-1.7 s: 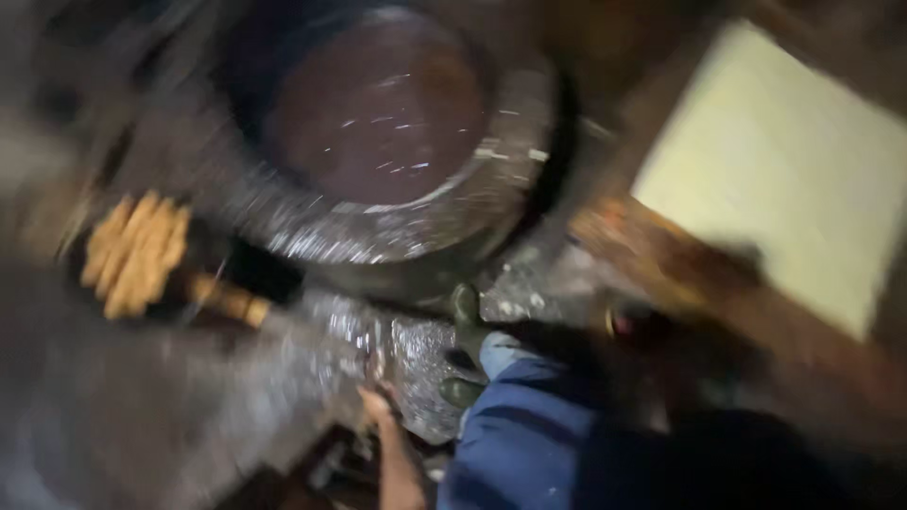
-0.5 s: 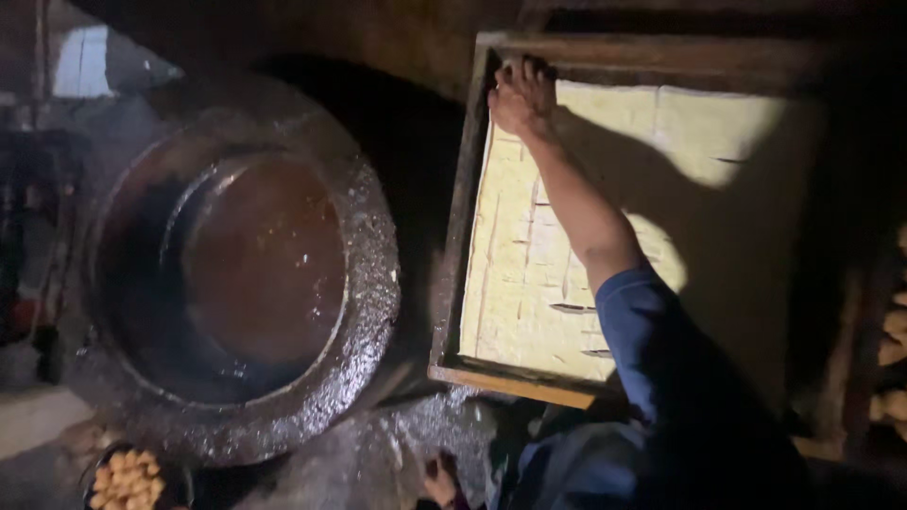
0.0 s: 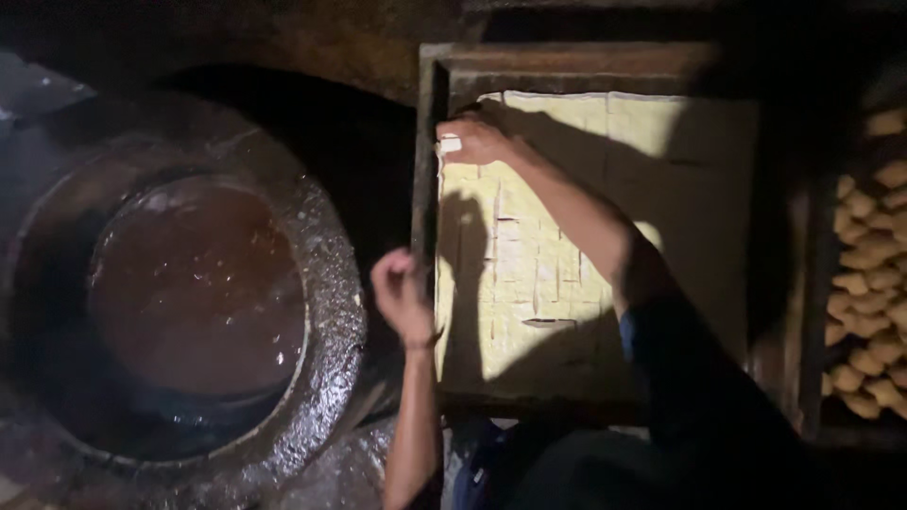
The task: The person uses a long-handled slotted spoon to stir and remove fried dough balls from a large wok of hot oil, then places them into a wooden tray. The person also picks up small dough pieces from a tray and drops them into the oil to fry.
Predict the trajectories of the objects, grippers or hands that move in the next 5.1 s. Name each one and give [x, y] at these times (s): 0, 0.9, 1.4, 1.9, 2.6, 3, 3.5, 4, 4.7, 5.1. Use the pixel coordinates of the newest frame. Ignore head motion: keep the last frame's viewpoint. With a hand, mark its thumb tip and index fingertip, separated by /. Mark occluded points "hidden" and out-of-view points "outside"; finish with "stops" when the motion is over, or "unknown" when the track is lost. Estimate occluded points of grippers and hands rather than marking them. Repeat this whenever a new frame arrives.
handful of pale yellow cubes: [453, 142] [458, 285] [463, 265] [468, 300] [458, 325] [467, 298] [426, 309] [269, 350] [270, 339] hidden
left hand: [414, 269]/[407, 261] [422, 271]/[446, 264] [429, 260]/[453, 238] [431, 287]/[459, 260] [414, 319]/[441, 292] [431, 295]/[456, 270] [400, 300]/[411, 278] [247, 348]/[260, 339] [257, 318]/[255, 316] [445, 341]/[440, 333]
right hand: [450, 156]/[446, 138] [450, 194]/[452, 168] [458, 225]/[449, 191] [458, 251]/[452, 232] [449, 262]/[436, 231] [477, 278]/[465, 256] [417, 292]/[406, 271] [258, 344]/[263, 324] [292, 321]/[284, 309] [457, 268]/[459, 247]

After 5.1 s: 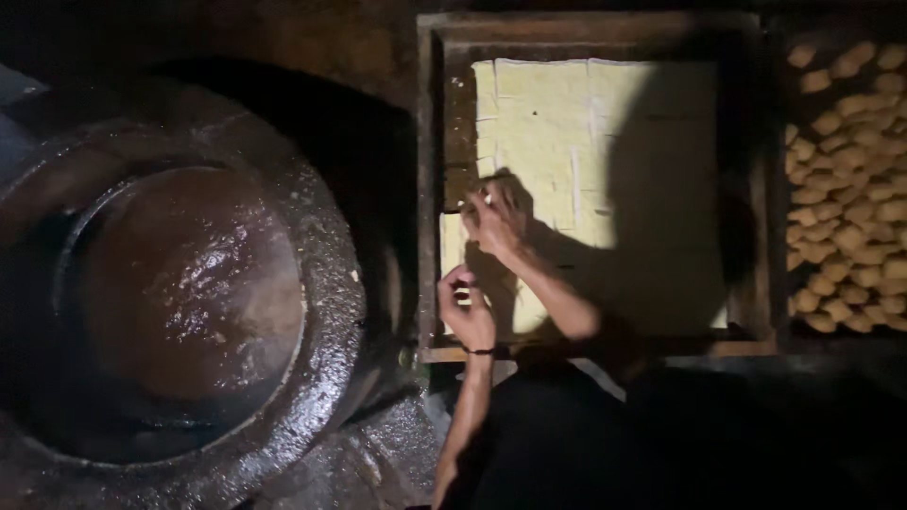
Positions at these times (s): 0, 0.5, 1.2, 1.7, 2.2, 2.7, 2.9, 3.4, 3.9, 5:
handful of pale yellow cubes: [461, 234] [483, 208] [455, 315] [454, 285] [454, 330] [454, 328] [456, 315] [496, 255] [464, 311] [414, 339]
left hand: [465, 277]/[459, 270] [508, 264]/[496, 261] [431, 309]/[444, 298] [429, 289]/[448, 271] [423, 329]/[439, 306] [425, 324]/[440, 299] [428, 310]/[445, 288] [487, 256]/[502, 246] [440, 304]/[460, 285] [384, 342]/[392, 321]
right hand: [464, 219]/[464, 199] [479, 217]/[476, 206] [444, 249]/[440, 225] [446, 297]/[440, 277] [444, 270]/[443, 253] [452, 302]/[446, 293] [477, 283]/[467, 270] [500, 261]/[503, 235] [464, 253]/[457, 236] [473, 333]/[472, 325]

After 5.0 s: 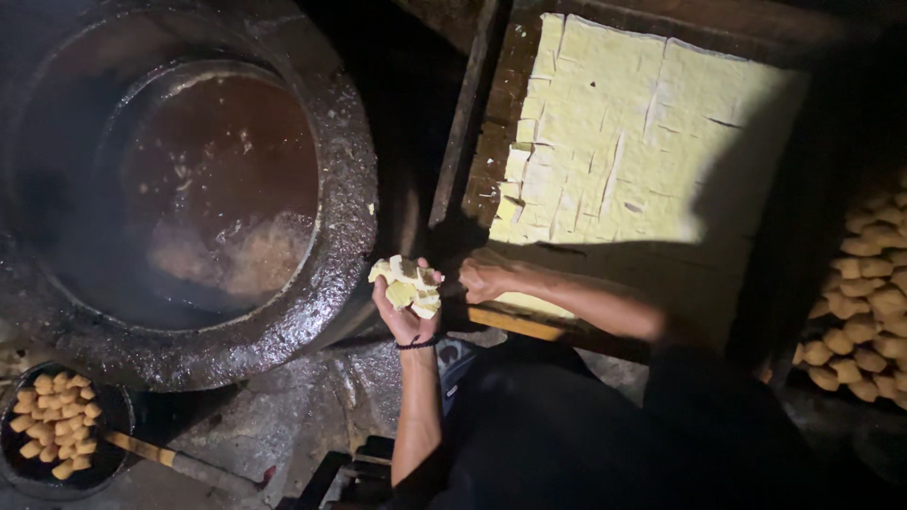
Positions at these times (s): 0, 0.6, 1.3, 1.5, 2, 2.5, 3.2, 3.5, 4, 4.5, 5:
handful of pale yellow cubes: [407, 285] [478, 244] [363, 203] [286, 220] [281, 221] [294, 210] hidden hidden hidden hidden hidden
small bunch of pale yellow scraps: hidden hidden hidden hidden hidden hidden [450, 284] [452, 274] [454, 261] [456, 247] [338, 252]
left hand: [377, 280]/[389, 261] [451, 230]/[473, 219] [356, 203]/[361, 191] [278, 221]/[286, 210] [280, 216]/[281, 216] [271, 198]/[269, 193] [443, 283]/[439, 265] [432, 297]/[425, 279] [408, 302]/[396, 291] [438, 251]/[443, 235] [327, 238]/[333, 227]
right hand: [467, 296]/[469, 288] [491, 236]/[488, 224] [379, 194]/[370, 179] [294, 207]/[288, 201] [282, 215]/[282, 207] [312, 209]/[306, 188] [474, 287]/[461, 272] [472, 295]/[459, 285] [465, 303]/[455, 290] [459, 255]/[438, 244] [341, 267]/[311, 254]

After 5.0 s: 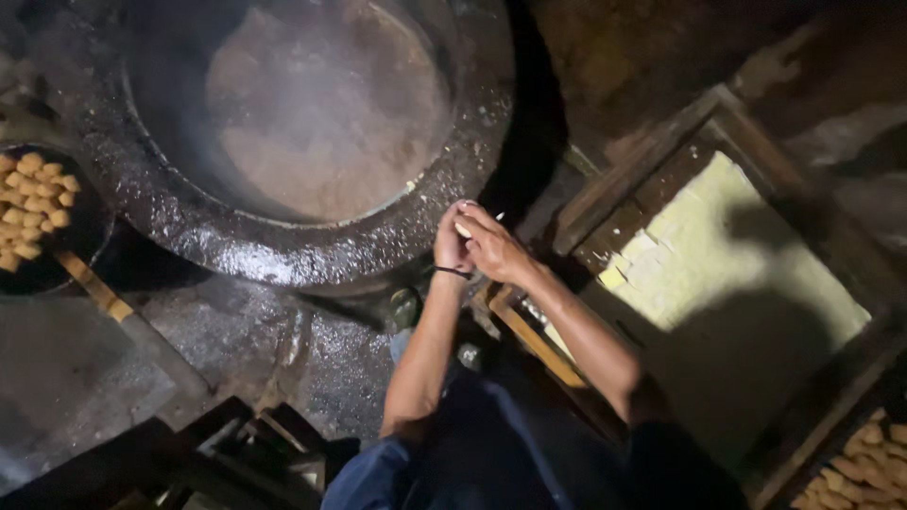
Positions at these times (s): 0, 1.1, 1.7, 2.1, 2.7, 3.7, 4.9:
handful of pale yellow cubes: hidden [730, 167] [705, 184] [654, 226] [642, 242] [607, 274] [580, 290]
left hand: [454, 208]/[465, 203] [645, 274]/[656, 249] [664, 191]/[674, 191] [636, 198]/[660, 197] [638, 213]/[653, 214] [588, 249]/[610, 250] [556, 270]/[580, 260]
right hand: [474, 241]/[460, 215] [716, 160]/[733, 145] [682, 193]/[688, 178] [673, 193]/[688, 177] [646, 231]/[647, 217] [635, 241]/[635, 231] [610, 262]/[616, 245]

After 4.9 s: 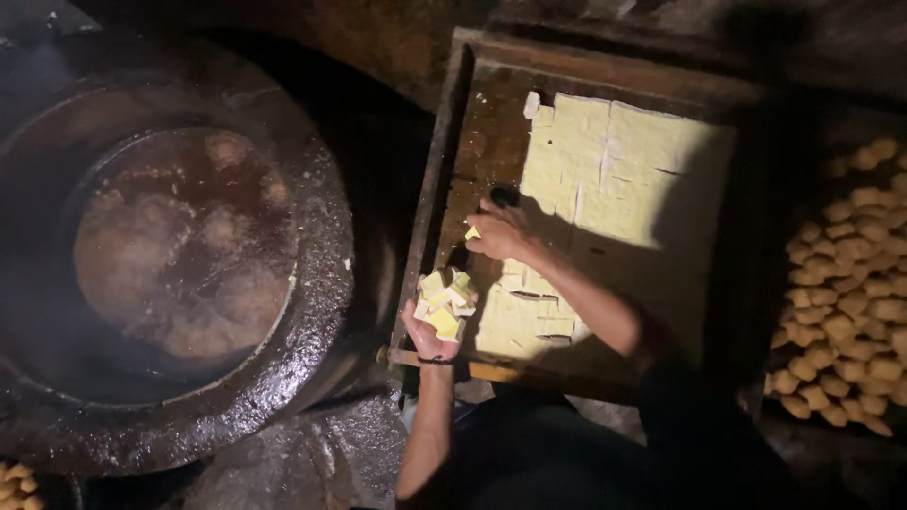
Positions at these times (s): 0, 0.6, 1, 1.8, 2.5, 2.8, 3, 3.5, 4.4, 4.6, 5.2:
handful of pale yellow cubes: [444, 300] [467, 239] [440, 211] [261, 287] hidden hidden hidden hidden hidden hidden hidden
handful of pale yellow cubes: hidden hidden hidden hidden hidden [482, 195] [473, 254] [447, 288] [448, 293] [450, 301] [438, 321]
left hand: [408, 301]/[427, 274] [441, 229]/[458, 212] [428, 210]/[432, 194] [256, 275]/[267, 286] [439, 265]/[431, 251] [493, 259]/[482, 238] [478, 258]/[468, 245] [427, 270]/[440, 261] [424, 289]/[440, 274] [421, 297]/[438, 282] [413, 309]/[427, 296]
right hand: [472, 247]/[471, 226] [472, 217]/[468, 208] [431, 215]/[426, 198] [264, 288]/[267, 273] [458, 186]/[461, 162] [485, 205]/[478, 195] [505, 252]/[489, 234] [478, 247]/[481, 227] [450, 294]/[449, 273] [458, 291]/[453, 272] [464, 324]/[463, 299]

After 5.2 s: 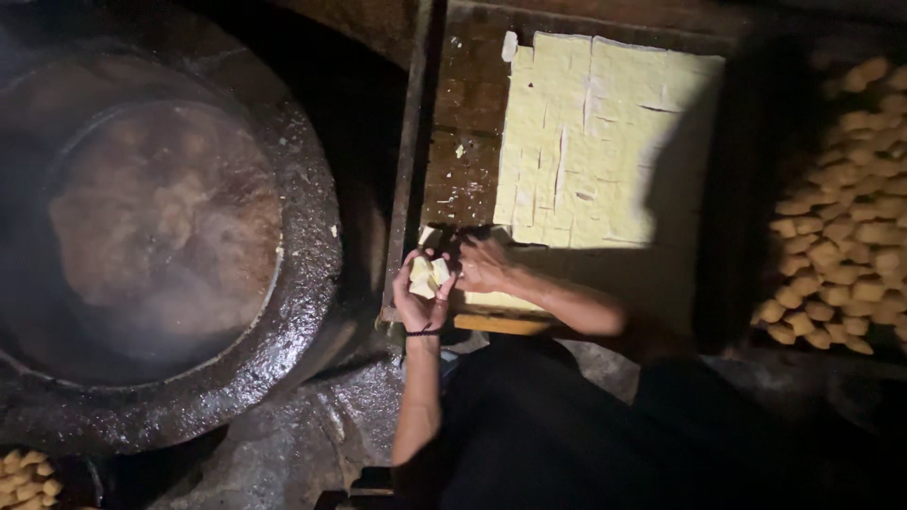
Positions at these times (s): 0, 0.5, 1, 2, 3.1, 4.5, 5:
handful of pale yellow cubes: [428, 275] [434, 243] [414, 284] [437, 243] [412, 257] [422, 254] [417, 282]
left hand: [402, 265]/[416, 251] [421, 241]/[441, 231] [374, 278]/[394, 258] [422, 244]/[441, 221] [378, 258]/[407, 229] [394, 249]/[421, 224] [389, 279]/[414, 251]
right hand: [456, 278]/[453, 255] [431, 257]/[432, 227] [458, 276]/[469, 267] [431, 258]/[435, 223] [473, 294]/[457, 296] [480, 204]/[470, 198] [425, 225]/[416, 208]

